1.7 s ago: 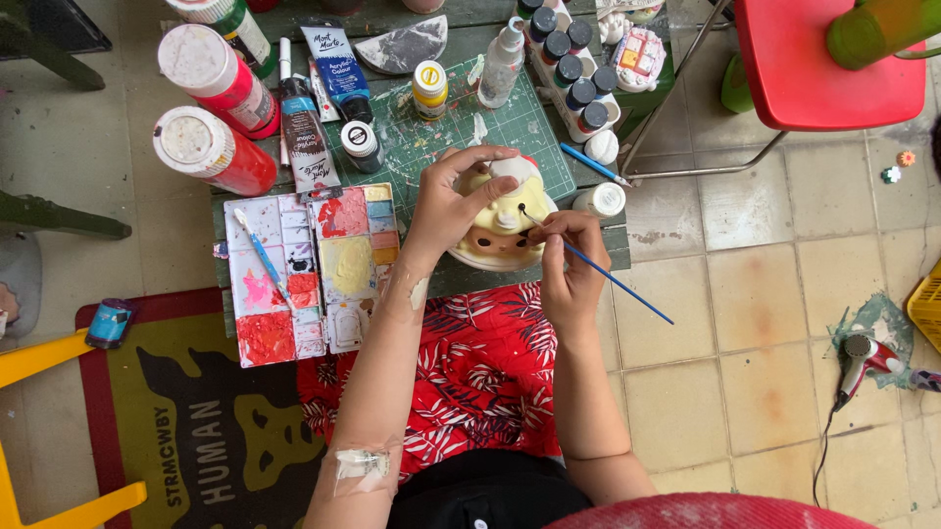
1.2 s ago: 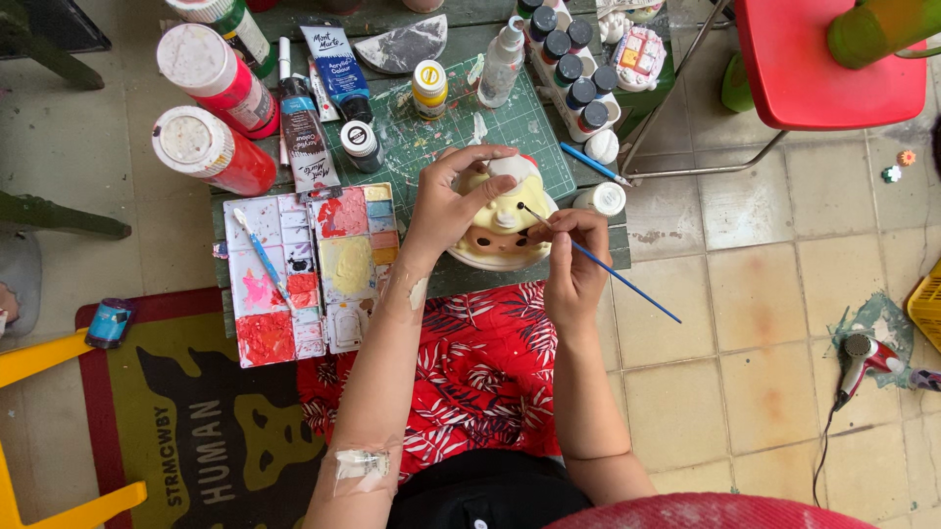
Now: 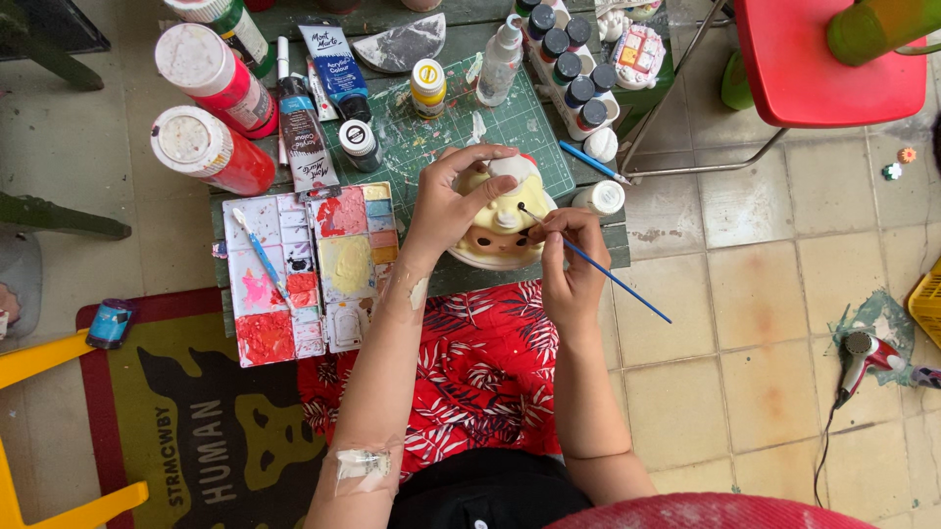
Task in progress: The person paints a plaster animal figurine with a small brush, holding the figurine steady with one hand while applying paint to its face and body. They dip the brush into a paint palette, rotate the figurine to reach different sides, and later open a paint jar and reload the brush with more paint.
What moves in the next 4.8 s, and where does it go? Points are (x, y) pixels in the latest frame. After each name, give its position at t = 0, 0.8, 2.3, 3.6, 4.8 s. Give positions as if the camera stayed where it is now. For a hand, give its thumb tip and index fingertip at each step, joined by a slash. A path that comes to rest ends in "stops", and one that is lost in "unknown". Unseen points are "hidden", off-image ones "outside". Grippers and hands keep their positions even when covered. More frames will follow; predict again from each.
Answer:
pale yellow plaster figurine: (503, 217) (503, 216) (467, 221) (479, 213) hidden
thin dark blue paintbrush: (597, 266) (615, 264) (556, 275) (572, 297) (570, 299)
left hand: (514, 185)/(510, 154) (512, 184)/(508, 154) (494, 246)/(470, 207) (496, 237)/(496, 217) unknown
right hand: (554, 232)/(552, 227) (575, 231)/(573, 225) (515, 245)/(527, 232) (535, 270)/(540, 270) (538, 270)/(538, 268)

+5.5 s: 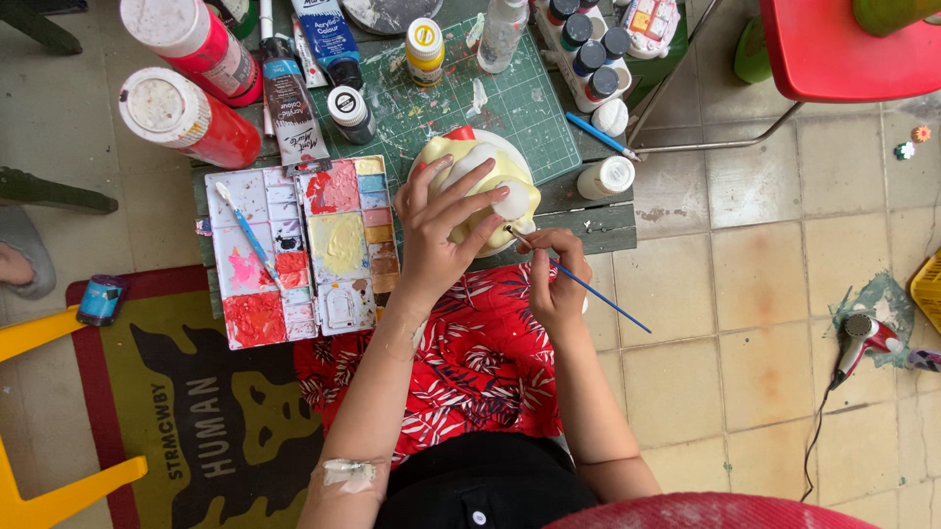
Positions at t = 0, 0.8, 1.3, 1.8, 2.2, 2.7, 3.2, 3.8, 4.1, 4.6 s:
thin dark blue paintbrush: (579, 281) (578, 278) (578, 278) (576, 276) (605, 273) (593, 266) (585, 265) (582, 270) stops
right hand: (539, 247)/(539, 243) (541, 246)/(541, 241) (538, 247)/(537, 241) (539, 244)/(538, 239) (565, 245)/(562, 240) (546, 244)/(549, 241) (536, 240)/(534, 235) stops

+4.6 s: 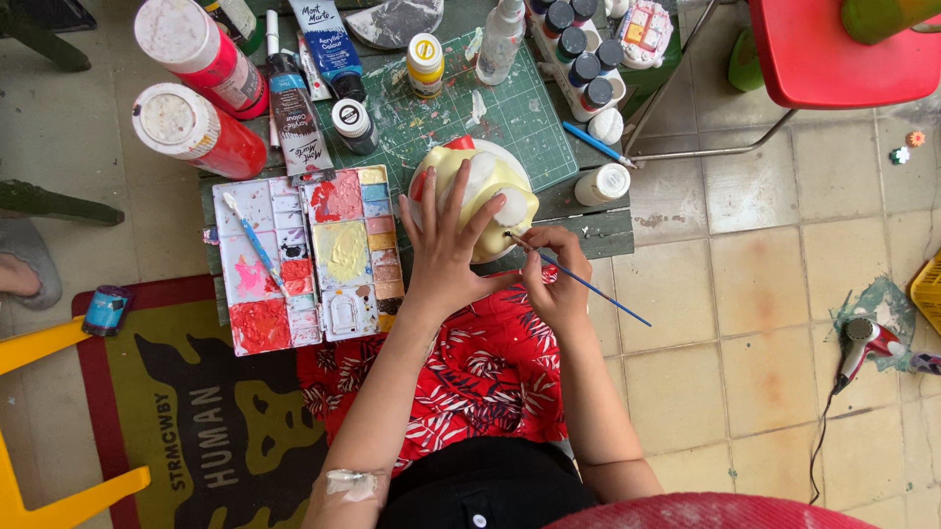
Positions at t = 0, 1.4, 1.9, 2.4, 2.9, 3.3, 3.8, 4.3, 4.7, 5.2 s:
pale yellow plaster figurine: (476, 198) (475, 198) (475, 196) (474, 195) (461, 188) (467, 173) (480, 192) (492, 183) stops
thin dark blue paintbrush: (578, 279) (581, 276) (629, 275) (549, 242) (533, 206) (565, 215) (593, 246) (591, 251) (617, 318) (611, 285)
left hand: (521, 278)/(502, 195) (521, 277)/(503, 194) (491, 267)/(500, 193) (486, 259)/(487, 182) (507, 253)/(399, 206) (516, 237)/(403, 197) (492, 249)/(424, 187) (450, 207)/(447, 152) (435, 198)/(435, 158) (440, 205)/(437, 165)
right hand: (532, 251)/(538, 240) (535, 250)/(539, 239) (582, 234)/(579, 221) (509, 229)/(518, 206) (494, 195)/(514, 176) (518, 182)/(553, 176) (545, 214)/(576, 213) (550, 210)/(580, 217) (594, 260)/(579, 248) (566, 248)/(567, 242)

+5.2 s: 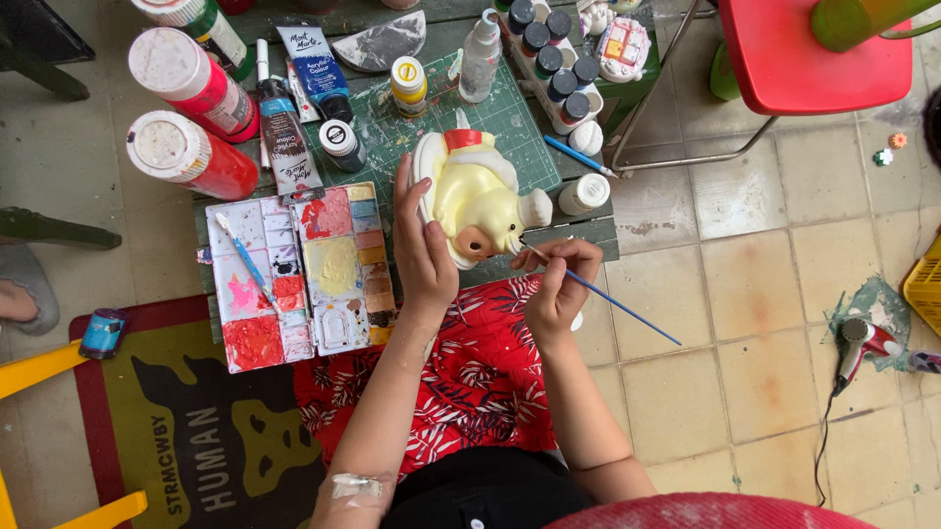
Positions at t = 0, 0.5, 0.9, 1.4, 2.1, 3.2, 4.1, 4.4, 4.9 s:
thin dark blue paintbrush: (600, 291) (597, 284) (602, 279) stops
right hand: (555, 256)/(556, 250) (545, 251)/(549, 244) (546, 246)/(545, 241) (545, 243)/(543, 237) (548, 242)/(546, 237) (544, 241)/(539, 234) (549, 240)/(543, 235) stops

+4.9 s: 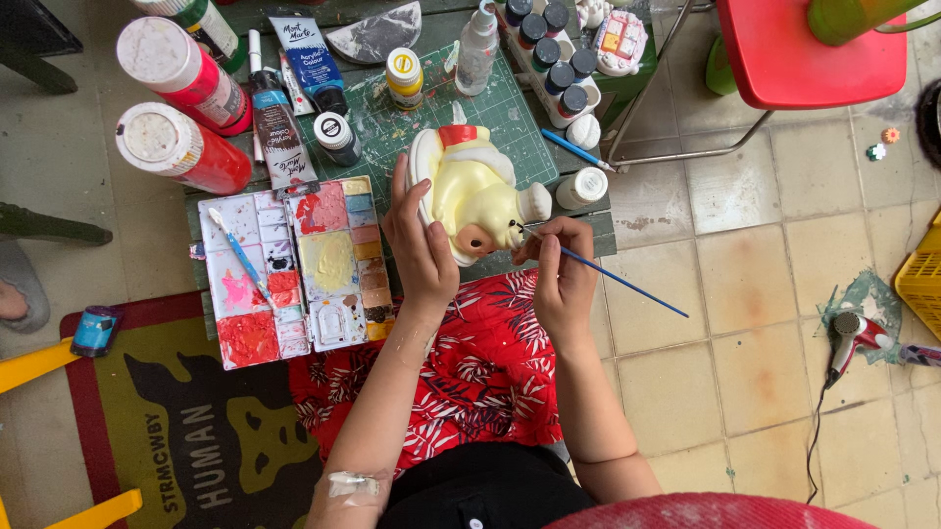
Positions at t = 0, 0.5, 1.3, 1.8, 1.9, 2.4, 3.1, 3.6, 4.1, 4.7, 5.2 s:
pale yellow plaster figurine: (475, 193) (469, 185) (469, 184) (469, 184) (469, 184) (470, 184) (470, 183) (470, 185) (468, 185) (434, 182) (428, 169)
thin dark blue paintbrush: (600, 269) (596, 260) (593, 256) (591, 256) (592, 256) (592, 258) (594, 257) (597, 251) (603, 254) (554, 233) (531, 206)
left hand: (433, 219)/(424, 178) (429, 206)/(421, 167) (429, 205)/(422, 165) (429, 205)/(421, 165) (428, 205)/(421, 165) (429, 205)/(421, 165) (429, 206)/(422, 166) (428, 206)/(421, 167) (425, 206)/(420, 166) (376, 192)/(375, 154) (366, 166)/(367, 129)
right hand: (549, 237)/(544, 229) (542, 228)/(540, 220) (538, 223)/(536, 218) (537, 223)/(535, 217) (537, 223)/(535, 217) (540, 225)/(538, 219) (538, 222)/(534, 217) (541, 221)/(535, 215) (551, 224)/(545, 218) (524, 190)/(523, 173) (487, 178)/(503, 157)

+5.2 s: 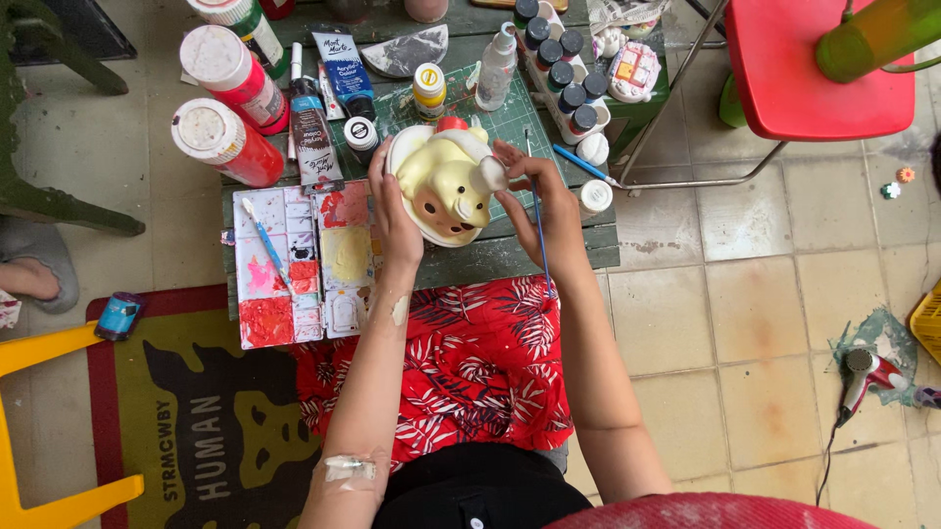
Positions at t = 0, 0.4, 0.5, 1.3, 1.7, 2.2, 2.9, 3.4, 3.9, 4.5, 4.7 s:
pale yellow plaster figurine: (444, 182) (456, 175) (460, 176) (466, 194) (468, 192) (478, 195) (493, 201) (500, 202) (470, 193) stops
thin dark blue paintbrush: (540, 220) (546, 230) (547, 231) (632, 227) (598, 153) (605, 163) (641, 190) (655, 197) (601, 160) (588, 172) (589, 172)
left hand: (386, 177)/(389, 143) (403, 188)/(404, 148) (404, 188)/(407, 148) (417, 187)/(414, 150) (421, 183)/(419, 146) unknown
right hand: (499, 192)/(515, 173) (512, 194)/(532, 178) (514, 194)/(534, 178) (577, 187)/(564, 168) (533, 161)/(537, 147) (542, 172)/(545, 159) (576, 193)/(583, 182) (594, 197)/(600, 190) (533, 175)/(538, 160) (525, 187)/(529, 173) (528, 188)/(531, 173)

